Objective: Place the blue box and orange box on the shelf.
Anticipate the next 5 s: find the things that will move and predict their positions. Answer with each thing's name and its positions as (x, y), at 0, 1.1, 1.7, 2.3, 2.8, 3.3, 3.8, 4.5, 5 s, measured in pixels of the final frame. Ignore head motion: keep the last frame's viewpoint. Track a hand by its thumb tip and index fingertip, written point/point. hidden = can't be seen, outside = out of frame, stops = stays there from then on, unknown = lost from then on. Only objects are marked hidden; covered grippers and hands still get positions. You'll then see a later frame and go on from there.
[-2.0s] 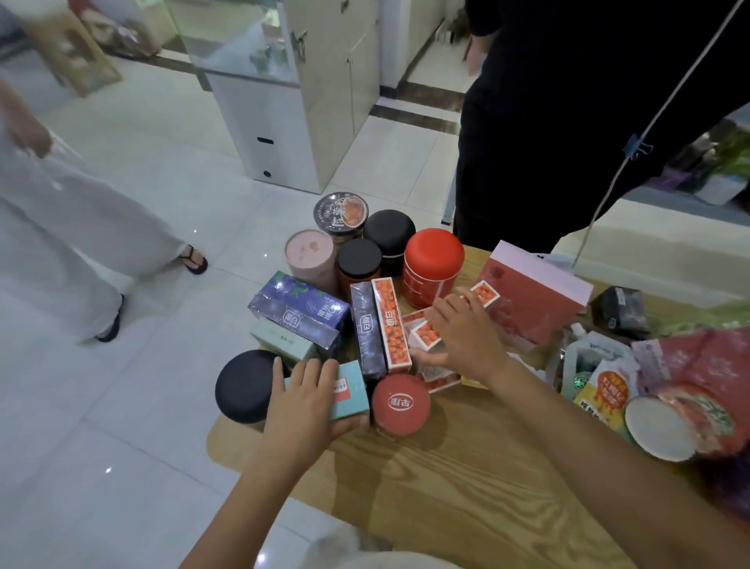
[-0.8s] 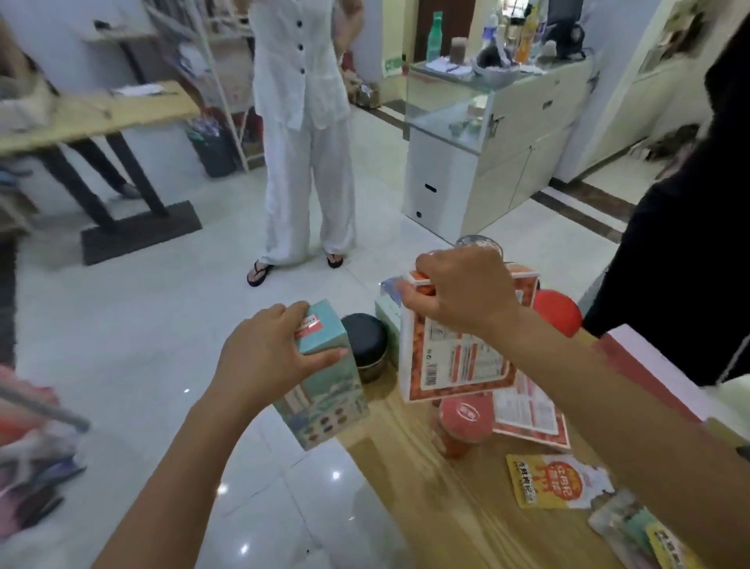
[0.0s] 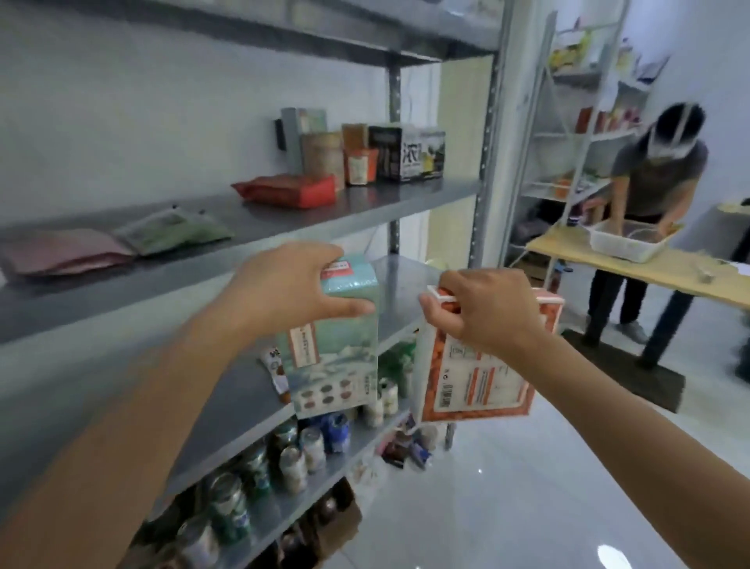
teal illustrated tea box: (334, 343) (271, 154) (287, 150) (291, 147) (282, 136) (192, 117) (110, 149) (116, 153) (122, 152)
orange NFC juice box: (486, 361) (351, 134) (346, 149) (353, 134) (358, 122) (271, 110) (204, 143) (202, 152) (204, 152)
left hand: (388, 309)/(348, 260) (273, 115)/(247, 125) (298, 116)/(270, 128) (295, 115)/(268, 130) (276, 112)/(251, 114) (186, 99)/(159, 90) (116, 130)/(81, 113) (108, 128)/(97, 107) (118, 126)/(97, 103)
right hand: (421, 291)/(455, 303) (309, 115)/(312, 135) (327, 124)/(333, 122) unknown

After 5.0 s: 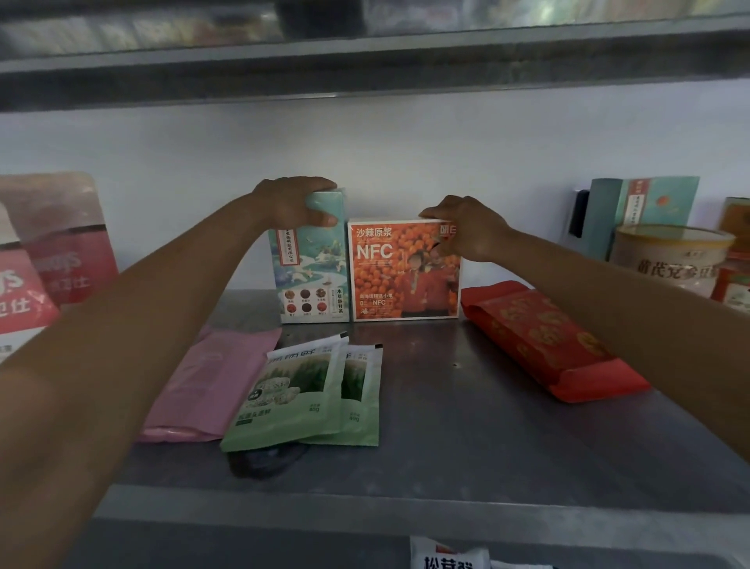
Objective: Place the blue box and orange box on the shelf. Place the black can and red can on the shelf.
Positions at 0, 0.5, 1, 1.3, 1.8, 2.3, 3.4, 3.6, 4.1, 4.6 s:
left hand: (338, 217)/(336, 189) (349, 196)/(339, 170) (636, 292)/(612, 261) outside unknown
right hand: (431, 253)/(421, 212) (435, 240)/(433, 194) (692, 291)/(718, 269) outside unknown

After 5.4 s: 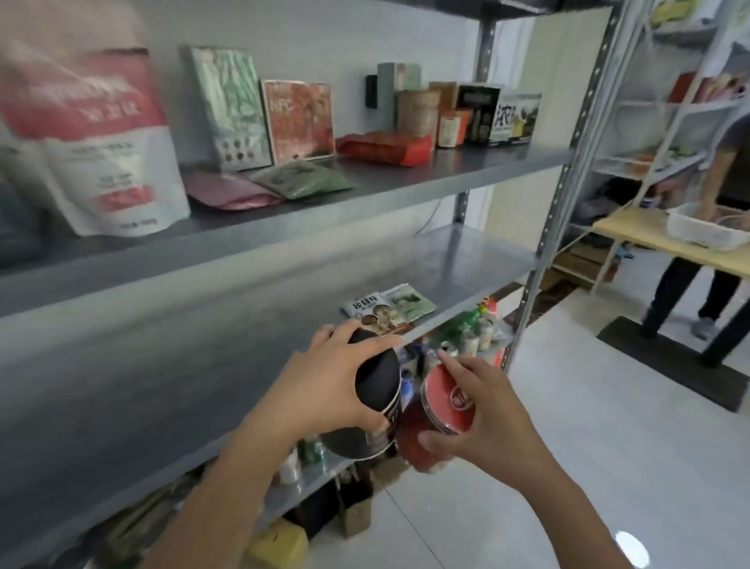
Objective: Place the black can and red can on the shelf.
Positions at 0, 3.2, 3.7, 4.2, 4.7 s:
black can with gold lettering: (363, 399) (326, 150) (320, 151) (321, 149) (341, 168)
red-labelled goji can: (436, 413) (399, 142) (385, 142) stops
left hand: (390, 418)/(408, 329) (358, 141)/(372, 102) (341, 137)/(359, 92) (346, 125)/(353, 83) (437, 384)/(437, 377)
right hand: (420, 443)/(433, 345) (409, 136)/(402, 99) (400, 135)/(389, 101) (405, 130)/(407, 88) (472, 356)/(483, 348)

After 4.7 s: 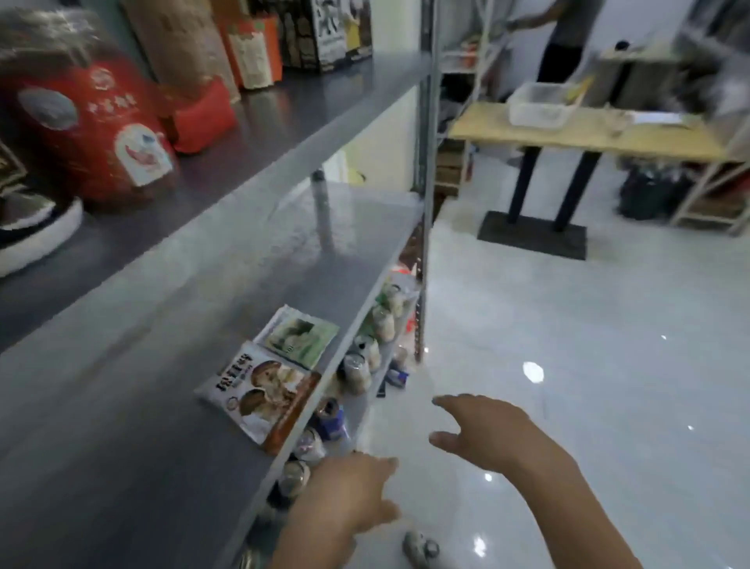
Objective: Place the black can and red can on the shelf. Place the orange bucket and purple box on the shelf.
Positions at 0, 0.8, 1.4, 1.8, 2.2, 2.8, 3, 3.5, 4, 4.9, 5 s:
orange instant noodle bucket: hidden hidden hidden hidden hidden hidden hidden hidden hidden (516, 346) (479, 314)
purple box with green character: hidden hidden hidden hidden hidden hidden hidden hidden hidden (701, 418) (654, 364)
left hand: (397, 499)/(387, 467) outside unknown

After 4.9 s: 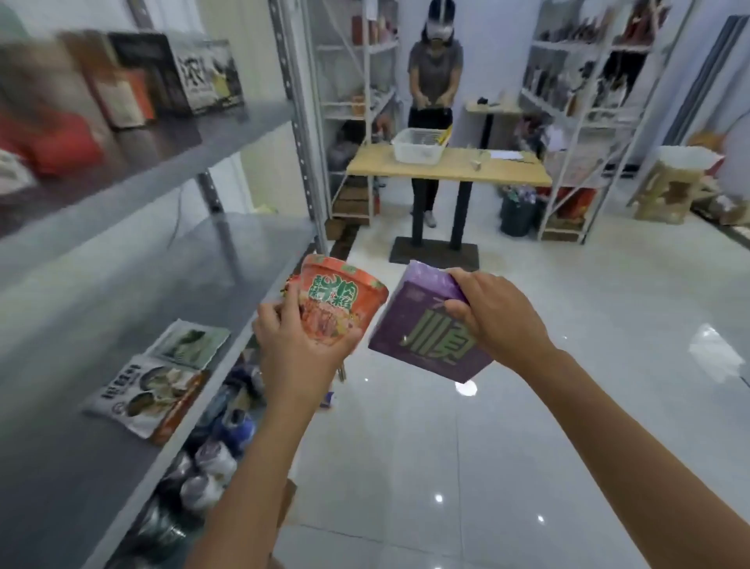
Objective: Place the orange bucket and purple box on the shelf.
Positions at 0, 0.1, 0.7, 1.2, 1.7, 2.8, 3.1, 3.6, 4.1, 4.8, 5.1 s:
orange instant noodle bucket: (336, 302) (303, 279) (217, 165) (175, 94) (168, 104) (209, 89) (212, 88) (213, 87) (221, 86) (215, 87) (192, 91)
purple box with green character: (434, 323) (397, 290) (299, 147) (234, 87) (222, 74) (215, 76) (211, 75) (209, 78) (205, 77) stops
left hand: (355, 326)/(293, 278) (323, 304)/(254, 257) (260, 186)/(141, 137) (206, 134)/(135, 47) (207, 131)/(125, 75) (234, 112)/(184, 69) (234, 111)/(187, 67) (234, 111)/(191, 65) (242, 110)/(193, 67) (223, 109)/(184, 53) (198, 109)/(164, 70)
right hand: (434, 297)/(443, 271) (400, 259)/(409, 243) (303, 93)/(286, 80) (237, 27)/(219, 16) (213, 15)/(199, 7) (217, 27)/(209, 20) (211, 26)/(204, 21) (209, 26)/(204, 21) (212, 26)/(199, 12) (202, 97)/(193, 36) (202, 100)/(192, 37)

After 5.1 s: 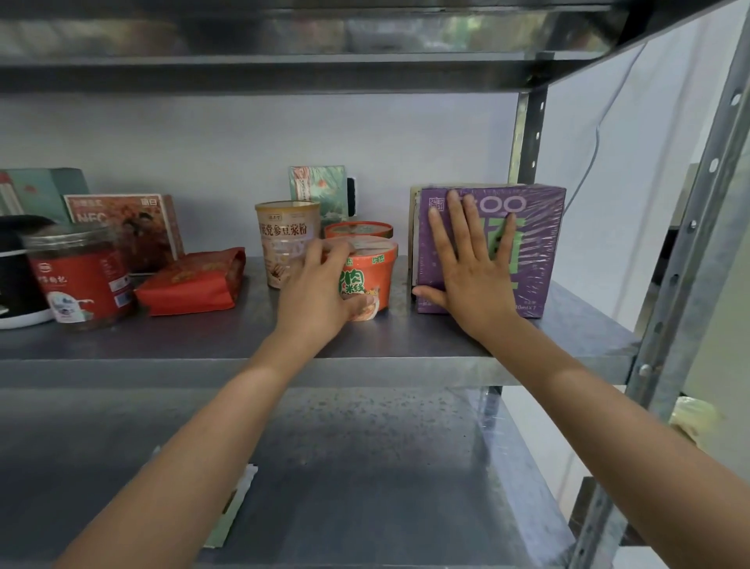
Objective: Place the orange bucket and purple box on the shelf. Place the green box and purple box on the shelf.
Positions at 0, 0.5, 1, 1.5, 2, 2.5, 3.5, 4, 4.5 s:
left hand: (366, 298)/(349, 246) (374, 300)/(350, 255) outside unknown
right hand: (418, 285)/(441, 208) (450, 277)/(457, 228) outside unknown

